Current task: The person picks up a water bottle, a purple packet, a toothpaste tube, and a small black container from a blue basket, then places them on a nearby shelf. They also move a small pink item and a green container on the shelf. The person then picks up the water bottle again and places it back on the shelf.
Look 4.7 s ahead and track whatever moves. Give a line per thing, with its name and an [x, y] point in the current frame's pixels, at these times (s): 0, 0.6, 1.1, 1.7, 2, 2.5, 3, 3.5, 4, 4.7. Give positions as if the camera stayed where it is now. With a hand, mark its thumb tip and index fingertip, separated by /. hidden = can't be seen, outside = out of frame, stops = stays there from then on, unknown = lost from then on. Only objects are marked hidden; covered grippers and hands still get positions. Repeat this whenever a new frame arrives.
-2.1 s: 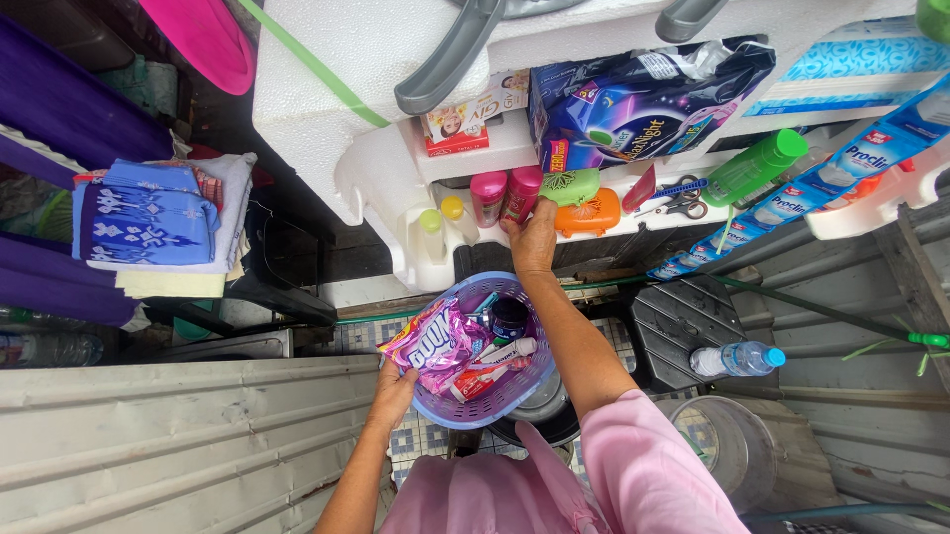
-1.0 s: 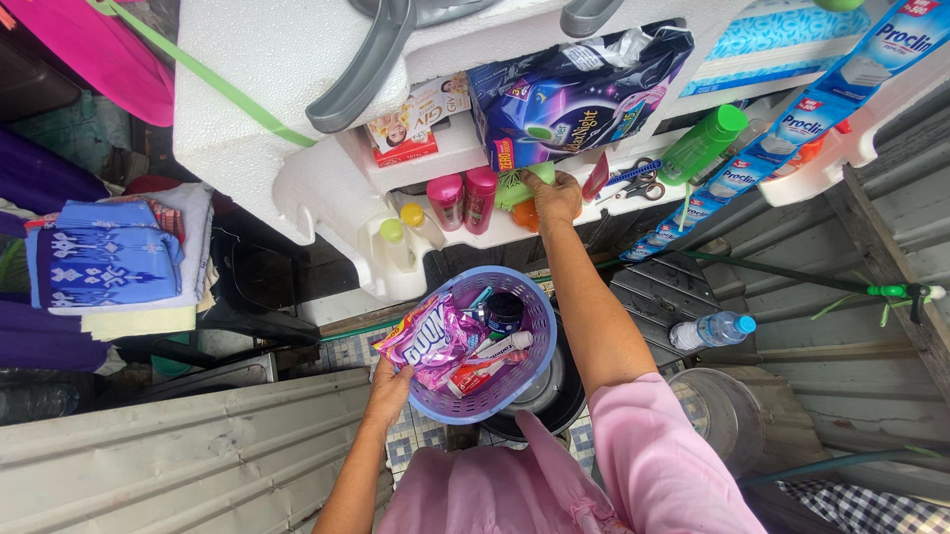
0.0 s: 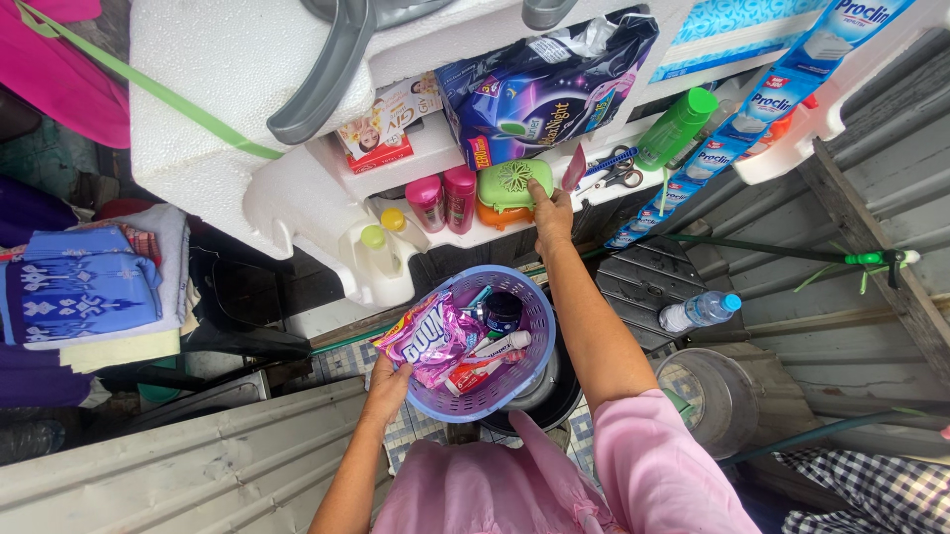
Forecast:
blue plastic basket: [479, 344] [476, 337] [493, 331] [599, 363] [611, 376] [607, 368] [613, 349] [626, 346] stops
purple BOOM detergent packet: [426, 334] [422, 326] [439, 314] [555, 326] [570, 337] [589, 341] [701, 314] [636, 326] [606, 346] [587, 347]
small black round jar: [502, 310] [500, 304] [522, 303] hidden hidden hidden hidden hidden hidden [662, 343]
light blue toothbrush: [479, 297] [478, 291] [500, 290] hidden hidden hidden hidden hidden hidden [650, 316]
red and white toothpaste tube: [478, 371] [473, 366] [487, 361] [571, 391] [578, 402] [571, 395] [587, 377] [585, 376] hidden hidden
left hand: [411, 364]/[409, 340] [406, 358]/[403, 332] [421, 344]/[422, 314] [522, 339]/[533, 312] [535, 347]/[549, 321] [536, 348]/[545, 307] [541, 335]/[558, 288] [562, 322]/[568, 287] stops
right hand: [531, 182]/[542, 188] [521, 184]/[540, 192] [577, 232]/[586, 223] [585, 331]/[614, 308] [598, 340]/[625, 331] [622, 347]/[638, 348] [738, 333]/[747, 324] [672, 335]/[670, 327] [645, 352]/[678, 318] [607, 352]/[616, 330]

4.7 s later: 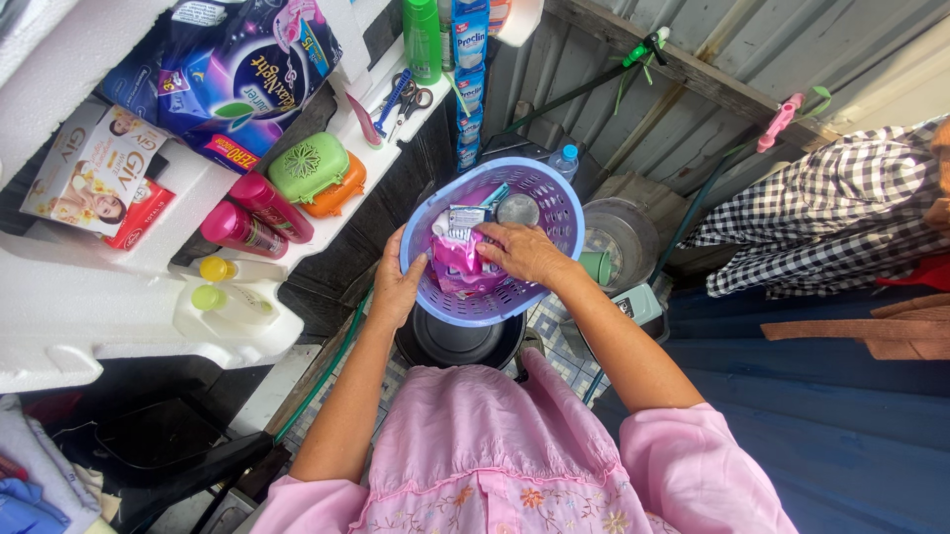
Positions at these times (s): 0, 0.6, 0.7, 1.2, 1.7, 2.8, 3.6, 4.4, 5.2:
blue plastic basket: [491, 242] [488, 244] [486, 244] [485, 243] [500, 223] [504, 223] [475, 228] [473, 225] [480, 183]
purple BOOM detergent packet: [465, 258] [468, 283] [467, 277] [482, 276] [496, 255] [505, 261] [485, 265] [485, 260] [492, 220]
white and blue sachet: [465, 221] [464, 225] [462, 223] [464, 212] [467, 202] [487, 185] [510, 193] [490, 206] [536, 103]
small black round jar: [517, 212] [514, 211] [512, 206] hidden hidden hidden [519, 228] [512, 224] [523, 175]
light blue toothbrush: [493, 197] [489, 198] [487, 196] [462, 216] hidden [476, 200] [457, 200] [451, 199] [474, 151]
red and white toothpaste tube: hidden hidden hidden hidden hidden [468, 244] [442, 254] [439, 251] [447, 210]
left hand: [427, 256]/[414, 224] [421, 257]/[410, 227] [418, 258]/[407, 228] [416, 255]/[405, 227] [427, 239]/[415, 207] [431, 237]/[428, 204] [409, 253]/[399, 219] [407, 257]/[395, 220] [409, 219]/[393, 178]
right hand: [480, 250]/[479, 228] [488, 288]/[488, 255] [481, 272]/[484, 229] [474, 248]/[464, 235] [479, 202]/[471, 174] [530, 201]/[518, 189] [527, 187]/[525, 161] [507, 197]/[512, 190] [561, 107]/[560, 53]

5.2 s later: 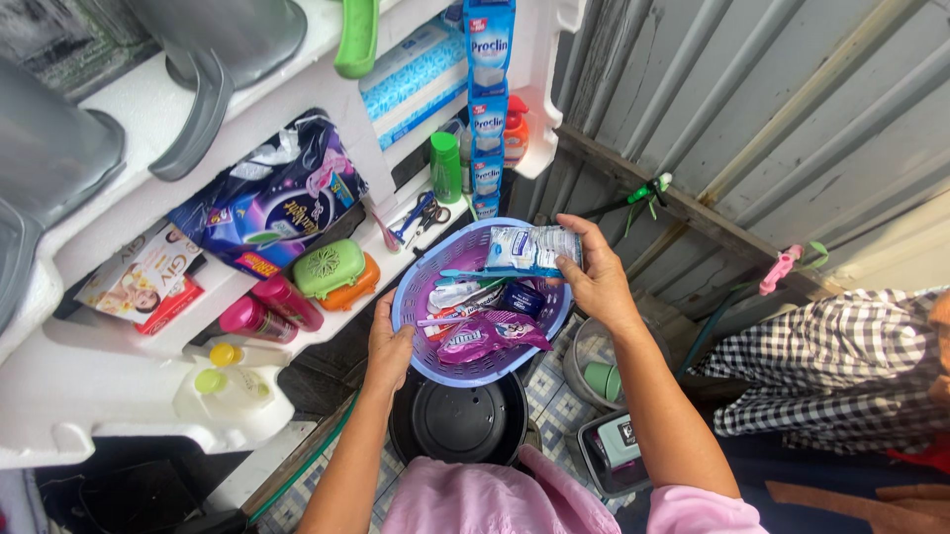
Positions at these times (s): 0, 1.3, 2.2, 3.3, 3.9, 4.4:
blue plastic basket: [482, 301] [488, 211] [472, 281] [478, 333] [505, 296] [507, 287]
purple BOOM detergent packet: [488, 337] [508, 235] [480, 315] [480, 371] [514, 320] [516, 307]
white and blue sachet: [533, 249] outside hidden hidden hidden hidden
small black round jar: [522, 300] [519, 216] [513, 286] [515, 342] [530, 303] [526, 294]
light blue toothbrush: [481, 273] [491, 181] [480, 254] [488, 320] [511, 285] [510, 279]
red and white toothpaste tube: [448, 322] [458, 236] [438, 300] hidden hidden hidden
left hand: [412, 325]/[405, 288] [424, 254]/[406, 216] [400, 305]/[385, 276] [422, 358]/[422, 352] [464, 322]/[457, 320] [473, 311]/[464, 313]
right hand: [554, 255]/[556, 214] outside [527, 226]/[533, 222] [538, 352]/[539, 341] [553, 313]/[555, 302] [541, 305]/[554, 292]

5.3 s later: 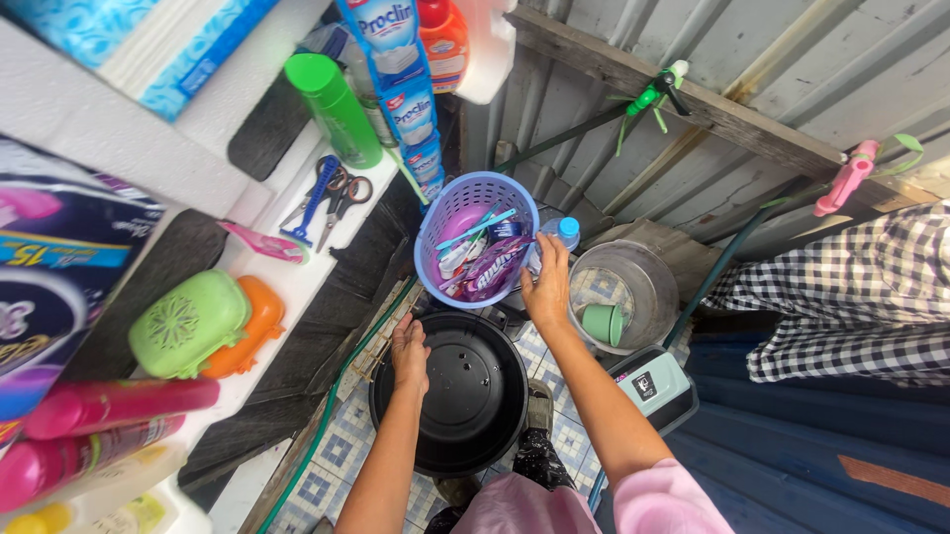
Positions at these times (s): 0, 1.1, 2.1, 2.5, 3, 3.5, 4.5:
purple BOOM detergent packet: [494, 270] [486, 331] [485, 382] [450, 405] [458, 338] [450, 244] [470, 241]
left hand: [416, 323]/[411, 314] [458, 345]/[427, 298] [421, 375]/[437, 369] [394, 391]/[405, 383] [405, 344]/[408, 336] [413, 259]/[415, 255] [413, 257]/[400, 248]
right hand: [523, 272]/[539, 237] [524, 287]/[534, 286] [550, 351]/[543, 344] [506, 388]/[502, 382] [507, 315]/[507, 308] [493, 234]/[501, 207] [477, 264]/[488, 234]

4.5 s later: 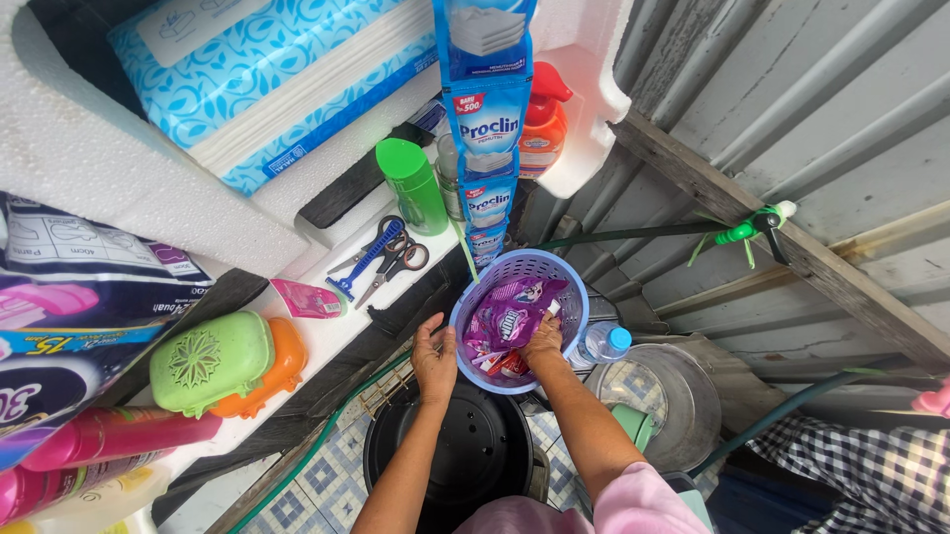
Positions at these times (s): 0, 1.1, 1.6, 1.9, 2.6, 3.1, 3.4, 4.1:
purple BOOM detergent packet: [512, 314] [529, 284] stops
small black round jar: hidden [495, 394] [407, 503] [358, 506] [379, 402] [447, 344] [466, 331] [362, 298]
small pink tube: [309, 300] [309, 300] [309, 300] [309, 300] [309, 300] [309, 300] [317, 281] [270, 390]
left hand: [453, 328]/[442, 314] [445, 420]/[436, 384] [392, 508]/[388, 441] [341, 501]/[346, 451] [291, 434]/[278, 401] [343, 314]/[312, 303] [331, 287]/[320, 282] [281, 399]/[277, 394]
right hand: [514, 340]/[533, 311] [508, 377]/[504, 361] [436, 462]/[405, 465] [382, 519]/[391, 455] [406, 399]/[408, 377] [471, 346]/[470, 327] [490, 330]/[489, 312] [386, 295]/[392, 280]

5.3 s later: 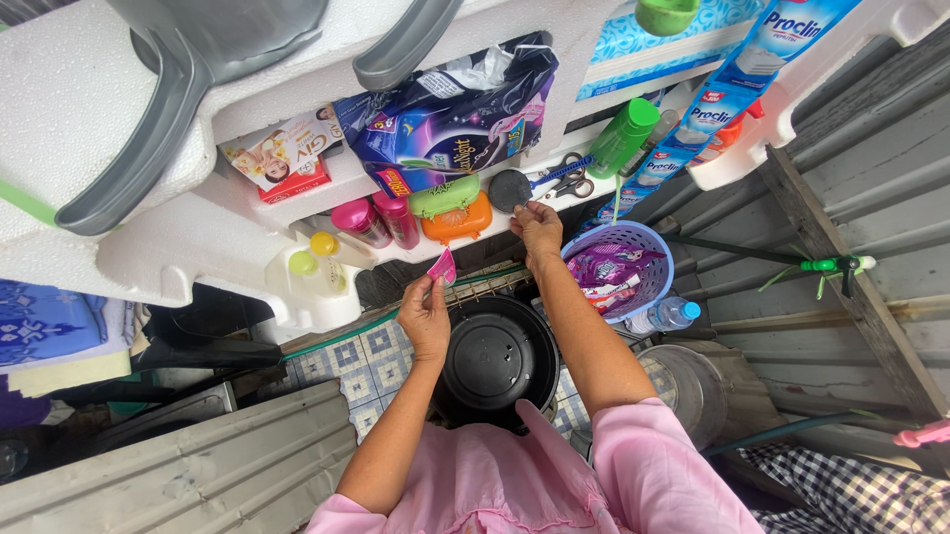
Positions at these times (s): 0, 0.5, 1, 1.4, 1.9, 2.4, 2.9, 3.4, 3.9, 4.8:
small pink tube: [442, 268] [465, 259] [481, 250] [481, 249] [483, 250] [484, 249] [487, 249] [486, 250] [484, 248] [505, 263]
blue razor: [560, 172] [560, 172] [560, 172] [569, 160] [583, 144] [577, 157] [560, 167] [552, 173] hidden hidden
left hand: [439, 279]/[435, 276] [462, 270]/[457, 266] [477, 261]/[470, 257] [475, 261]/[470, 256] [479, 262]/[475, 257] [479, 261]/[475, 256] [482, 262]/[478, 257] [482, 261]/[477, 257] [480, 258]/[476, 253] [500, 266]/[498, 259]
right hand: [517, 207]/[527, 204] [563, 196]/[572, 186] [565, 174]/[574, 158] [556, 173]/[568, 149] [556, 181]/[572, 141] [549, 202]/[547, 173] [560, 204]/[563, 177] [564, 207]/[571, 191] [553, 200]/[558, 179] [524, 279]/[523, 262]

